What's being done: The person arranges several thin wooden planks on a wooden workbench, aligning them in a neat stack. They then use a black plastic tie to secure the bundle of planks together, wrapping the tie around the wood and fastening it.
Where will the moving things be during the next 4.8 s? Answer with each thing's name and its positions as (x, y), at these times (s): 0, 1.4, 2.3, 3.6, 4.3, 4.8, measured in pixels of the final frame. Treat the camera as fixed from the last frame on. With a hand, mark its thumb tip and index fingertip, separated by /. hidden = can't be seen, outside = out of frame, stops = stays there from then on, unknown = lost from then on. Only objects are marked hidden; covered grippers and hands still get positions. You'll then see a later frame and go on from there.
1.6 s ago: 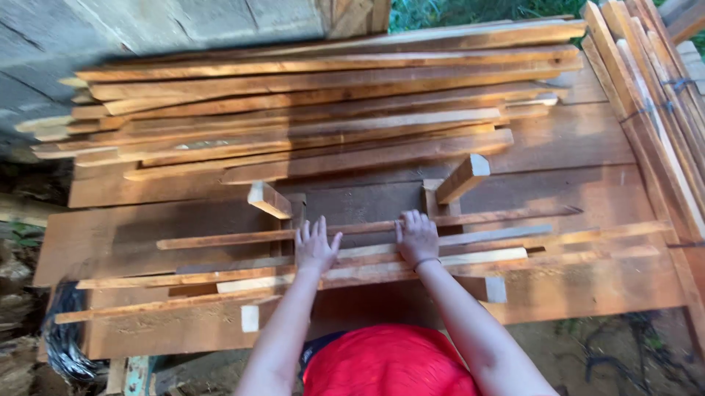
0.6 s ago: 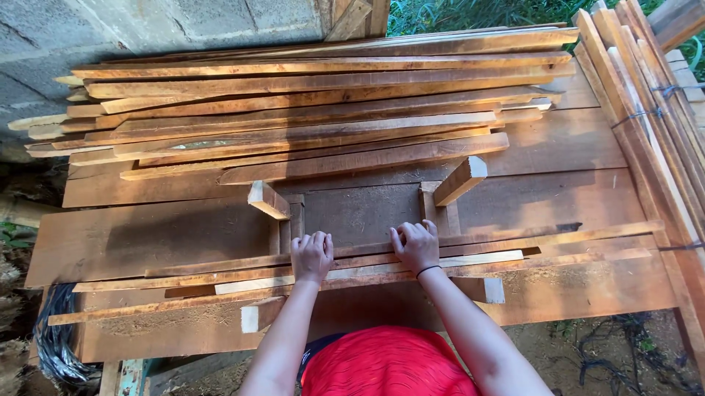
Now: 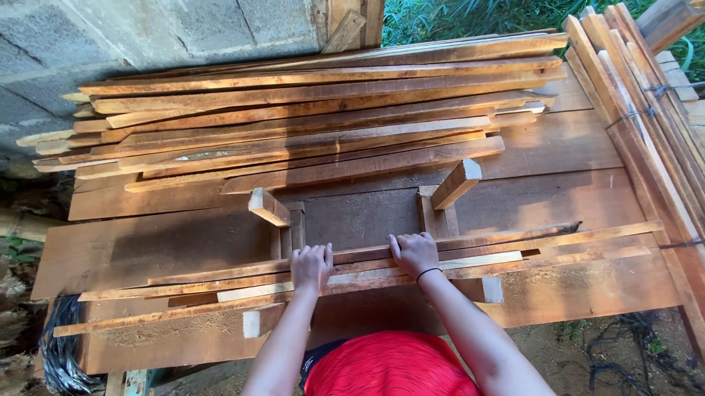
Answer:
bundle of thin wooden planks: (363, 272) (364, 271) (366, 266) (360, 269) (360, 254) (364, 248)
thin plank with dark pointed tip: (366, 254) (366, 251) (367, 245) (360, 250) (364, 237) (366, 233)
left hand: (329, 245)/(324, 254) (348, 269)/(328, 248) (333, 292)/(329, 247) (319, 321)/(335, 307) (311, 261)/(324, 240) (314, 246)/(330, 226)
right hand: (390, 238)/(400, 248) (382, 294)/(389, 239) (392, 289)/(390, 244) (399, 289)/(392, 250) (395, 265)/(391, 220) (394, 246)/(387, 206)

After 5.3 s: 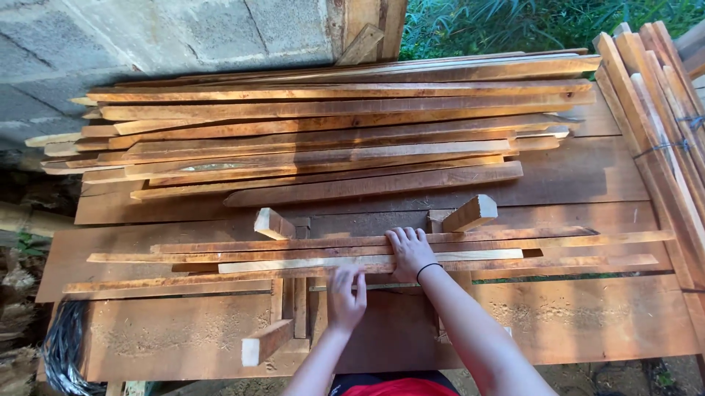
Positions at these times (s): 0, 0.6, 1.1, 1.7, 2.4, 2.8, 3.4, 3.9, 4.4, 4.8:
bundle of thin wooden planks: (366, 257) (369, 251) (382, 243) (375, 226) stops
thin plank with dark pointed tip: (369, 241) (372, 235) (393, 226) (385, 211) stops
black plastic tie: hidden hidden hidden hidden hidden (64, 340) (139, 308) (236, 297) (177, 261) (213, 249)
left hand: (361, 275)/(360, 267) (356, 241)/(342, 229) (370, 237)/(347, 211) (119, 311)/(97, 300) (75, 344)/(49, 346) (68, 333)/(75, 335) (171, 334)/(179, 331) (255, 330)/(258, 322) (244, 290)/(256, 283) (239, 287)/(254, 275)
right hand: (393, 275)/(389, 232) (393, 268)/(386, 228) (367, 255)/(360, 224) (107, 306)/(97, 289) (101, 330)/(94, 318) (87, 337)/(87, 325) (133, 308)/(139, 314) (149, 274)/(173, 270) (203, 244)/(196, 246) (212, 241)/(218, 233)

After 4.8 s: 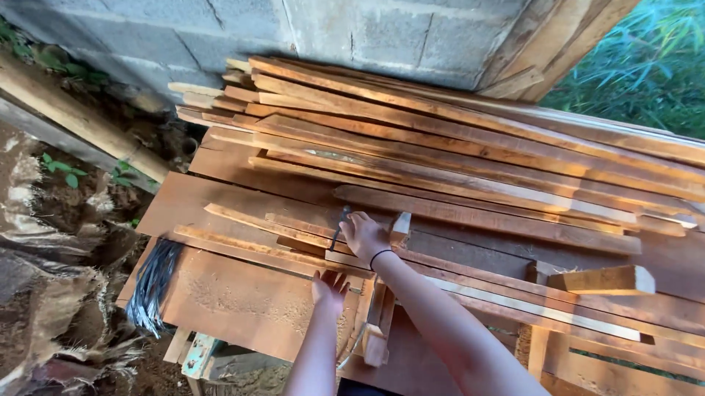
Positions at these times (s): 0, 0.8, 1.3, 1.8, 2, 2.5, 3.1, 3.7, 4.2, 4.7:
black plastic tie: (337, 231) (331, 246) (354, 254) (353, 280) (349, 282) (354, 279) (360, 251) (345, 257) (333, 247) (345, 236)
left hand: (317, 274)/(331, 267) (320, 267)/(341, 257) (347, 281)/(352, 289) (347, 301)/(344, 312) (345, 305)/(341, 308) (348, 315)/(341, 323) (332, 280)/(327, 290) (320, 238)/(321, 240) (346, 263)/(346, 261) (352, 245)/(357, 245)
right hand: (340, 224)/(345, 218) (326, 219)/(346, 233) (358, 237)/(360, 237) (364, 254)/(370, 252) (360, 258)/(362, 256) (361, 252)/(362, 255) (363, 249)/(357, 245) (344, 266)/(347, 265) (343, 253)/(343, 251) (357, 236)/(357, 225)

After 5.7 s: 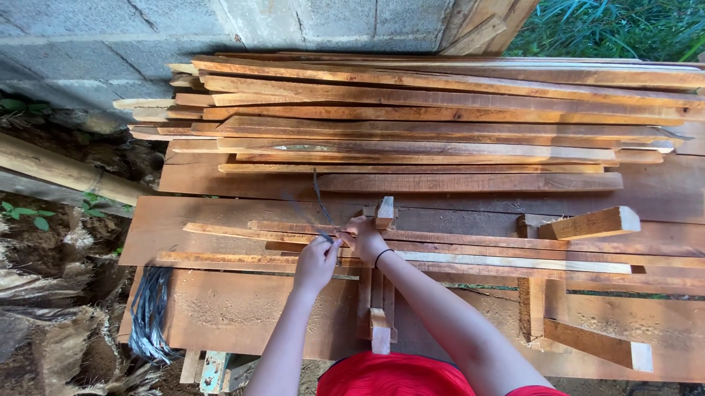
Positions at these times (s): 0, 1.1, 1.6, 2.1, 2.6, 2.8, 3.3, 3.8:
black plastic tie: (333, 234) (337, 231) (339, 235) (337, 239) (337, 222) (341, 232) (344, 225) (343, 223)
left hand: (338, 242)/(333, 253) (337, 222)/(332, 233) (338, 236)/(337, 236) (334, 233)/(336, 233) (335, 235)/(336, 250) (338, 254)/(341, 269) (340, 232)/(333, 249) (331, 226)/(344, 227)
right hand: (339, 234)/(340, 231) (336, 230)/(339, 229) (345, 239)/(339, 231) (341, 237)/(338, 230) (332, 187)/(328, 194) (339, 186)/(339, 189) (342, 190)/(340, 196) (345, 186)/(344, 191)

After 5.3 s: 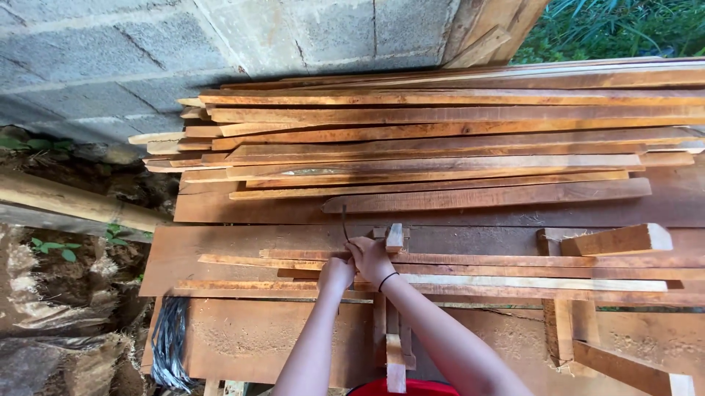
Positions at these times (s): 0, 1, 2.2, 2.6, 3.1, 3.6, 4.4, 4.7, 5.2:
black plastic tie: (349, 251) (348, 254) (349, 252) (351, 251) (352, 252) (355, 254) (357, 253) (324, 250) (336, 259)
left hand: (352, 256)/(356, 265) (327, 227)/(334, 220) (348, 244)/(346, 245) (347, 244)/(347, 246) (349, 245)/(347, 249) (344, 221)/(342, 228) (336, 219)/(330, 228) (302, 249)/(303, 250) (219, 335)/(217, 332)
right hand: (349, 246)/(348, 242) (345, 246)/(344, 248) (351, 247)/(349, 240) (352, 248)/(358, 230) (354, 247)/(355, 239) (359, 255)/(366, 253) (363, 256)/(373, 260) (331, 259)/(339, 255) (222, 323)/(228, 315)

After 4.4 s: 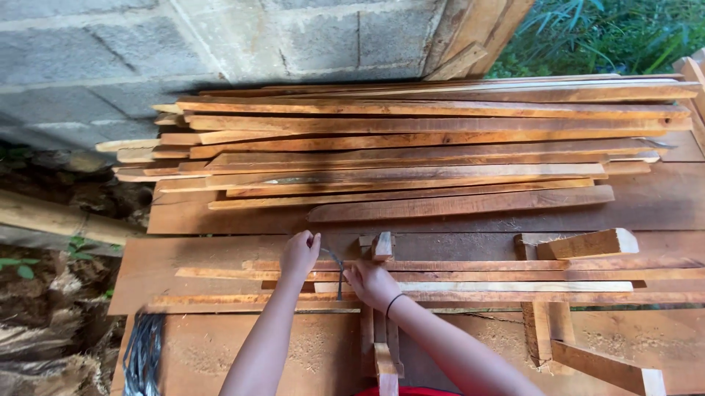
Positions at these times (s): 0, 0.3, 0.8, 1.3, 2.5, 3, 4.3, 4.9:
black plastic tie: (339, 268) (306, 267) (320, 277) stops
black plastic tie: hidden hidden hidden (134, 395) outside outside (470, 332) (463, 336)
left hand: (318, 235)/(311, 244) (283, 267)/(284, 268) (194, 363)/(191, 359) (164, 387)/outside (174, 389)/(192, 368) outside (465, 248)/(453, 253) (478, 273)/(465, 274)
right hand: (346, 273)/(356, 277) (313, 278)/(321, 273) (197, 350)/(203, 341) (176, 382)/(183, 374) outside outside (475, 307)/(467, 304) (503, 304)/(480, 295)

